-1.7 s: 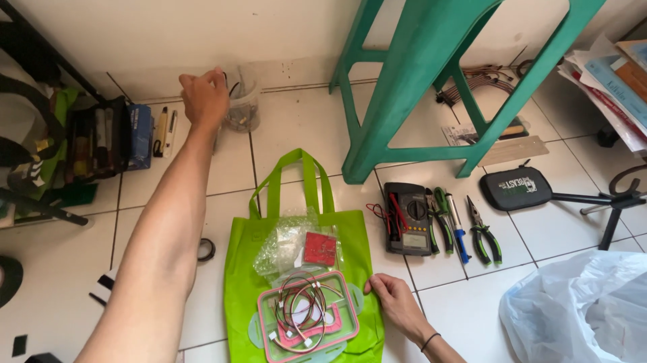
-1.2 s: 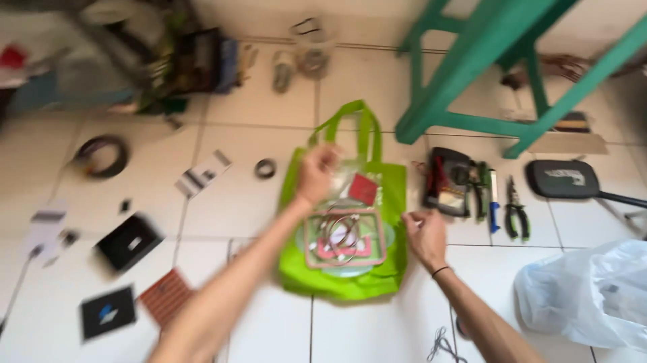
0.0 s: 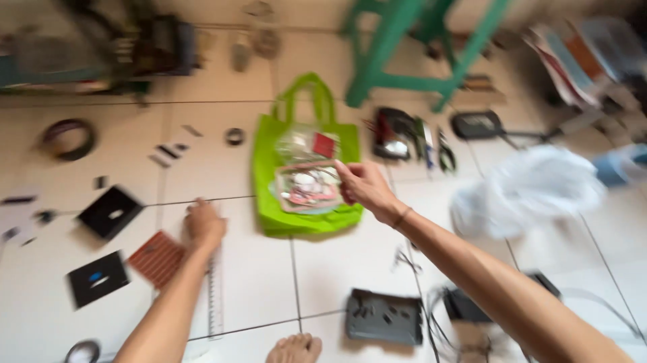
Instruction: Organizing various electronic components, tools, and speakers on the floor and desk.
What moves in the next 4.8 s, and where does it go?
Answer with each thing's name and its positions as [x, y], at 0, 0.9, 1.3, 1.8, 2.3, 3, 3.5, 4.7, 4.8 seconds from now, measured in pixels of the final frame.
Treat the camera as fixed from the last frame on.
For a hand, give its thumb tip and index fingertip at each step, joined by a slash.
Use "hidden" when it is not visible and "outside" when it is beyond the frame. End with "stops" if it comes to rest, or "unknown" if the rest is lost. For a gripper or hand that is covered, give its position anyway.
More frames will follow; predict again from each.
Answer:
clear plastic ruler: [215, 274] [435, 333] outside [552, 326] [555, 308] [549, 310] stops
twisted bundle of solder wire: [406, 260] [406, 260] [406, 260] [406, 260] [406, 260] [406, 260] [406, 260] [401, 236] [396, 239]
tangled black speaker cable: [435, 323] [435, 323] [435, 323] [435, 323] [435, 323] [463, 344] [461, 324] [465, 333] [465, 333]
left hand: [222, 220]/[207, 208] [503, 240]/[501, 222] [518, 323]/[509, 319] [485, 283]/[473, 282] [488, 282]/[476, 281] [468, 345]/[469, 341] [463, 346]/[479, 329] [390, 237]/[403, 226] [388, 236]/[398, 230]
right hand: [338, 164]/[341, 185] [453, 352]/[447, 353] outside [556, 321]/[547, 321] [560, 319]/[555, 316] [531, 339]/[532, 341] [519, 316]/[509, 329] [423, 284]/[422, 288] [410, 286]/[414, 294]

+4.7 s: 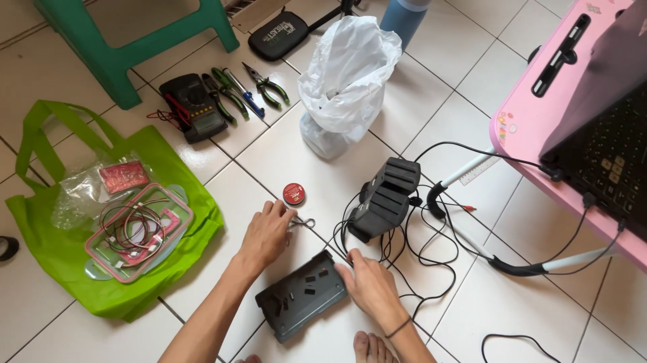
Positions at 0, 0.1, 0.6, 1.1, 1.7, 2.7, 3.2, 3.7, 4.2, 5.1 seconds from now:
round red tin lid: [294, 194] [294, 194] [294, 194] [295, 198] [355, 249] [376, 219] [364, 204] [325, 204] [309, 206] [312, 217]
small round blue flux tin: [294, 197] [294, 197] [294, 197] [297, 197] [348, 248] [373, 212] [354, 182] [313, 187] [298, 184] [280, 186]
twisted bundle of solder wire: [299, 223] [299, 228] [286, 229] [283, 227] [238, 184] [325, 174] [313, 154] [289, 183] [296, 173] [269, 171]
left hand: [288, 234]/[292, 214] [288, 233]/[292, 220] [269, 233]/[282, 218] [268, 231]/[270, 227] [248, 188]/[249, 196] [372, 198]/[339, 176] [348, 144]/[323, 136] [306, 173]/[303, 175] [298, 157]/[296, 161] [280, 164]/[274, 163]
right hand: [343, 261]/[347, 261] [336, 268]/[348, 269] [329, 242]/[327, 241] [285, 204]/[302, 195] [368, 236]/[356, 241] [400, 187]/[380, 196] [358, 168]/[350, 154] [295, 169]/[320, 150] [283, 185]/[304, 148] [296, 206]/[312, 193]

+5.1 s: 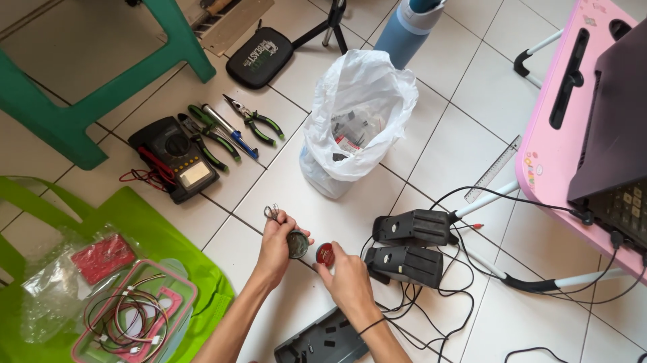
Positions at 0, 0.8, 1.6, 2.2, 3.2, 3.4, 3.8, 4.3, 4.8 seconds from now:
twisted bundle of solder wire: [273, 214] [271, 187] [292, 222] [275, 205] [296, 240] [295, 243] [279, 239] [290, 246] [289, 256]
left hand: [292, 221]/[286, 221] [292, 209]/[281, 207] [294, 231]/[289, 226] [284, 213]/[275, 212] [305, 259]/[302, 230] [306, 260]/[303, 232] [297, 253]/[283, 234] [300, 263]/[294, 237] [302, 267]/[297, 240]
right hand: [318, 266]/[331, 247] [325, 266]/[326, 251] [325, 265]/[333, 252] [325, 265]/[331, 253] [315, 259]/[327, 246] [315, 263]/[323, 246] [315, 260]/[320, 246] [316, 260]/[323, 247] [307, 263]/[313, 249]

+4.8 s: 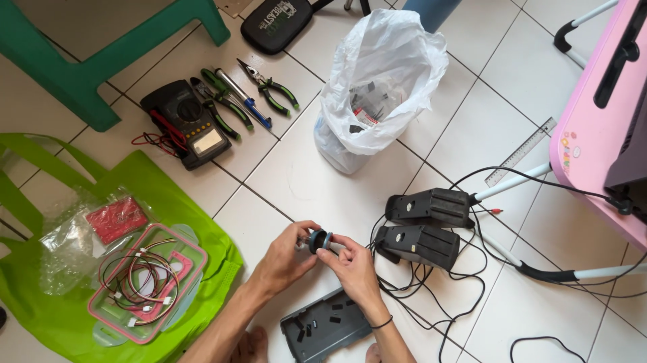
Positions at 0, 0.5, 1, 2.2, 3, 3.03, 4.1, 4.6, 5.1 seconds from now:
round red tin lid: [328, 241] [334, 238] [342, 240] outside outside stops
small round blue flux tin: [317, 241] [330, 238] [338, 236] outside outside stops
twisted bundle of solder wire: [302, 245] [304, 245] [293, 231] outside outside outside outside outside outside
dark gray plastic tray with small parts: [327, 325] [327, 325] [327, 325] hidden hidden hidden hidden [329, 295] [325, 312]
left hand: [316, 257]/[312, 229] [334, 258]/[319, 240] [344, 247]/[319, 246] outside outside outside outside [369, 320]/[395, 327] [355, 288]/[370, 286]
right hand: [320, 253]/[327, 238] [324, 252]/[333, 236] [348, 248]/[339, 243] outside outside outside outside outside outside

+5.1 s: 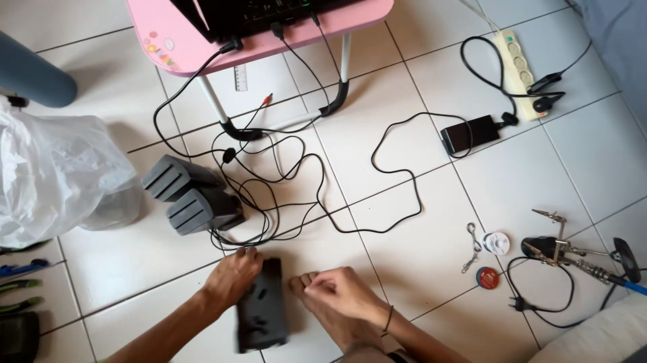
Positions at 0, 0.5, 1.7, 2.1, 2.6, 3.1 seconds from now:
dark gray plastic tray with small parts: [262, 305] [389, 250] hidden hidden hidden hidden
left hand: [244, 274]/[252, 259] [351, 217]/[357, 216] [295, 291]/[311, 282] outside outside outside
right hand: [311, 287]/[315, 286] [417, 262]/[419, 265] [370, 282]/[373, 275] [245, 247]/[248, 251] outside outside

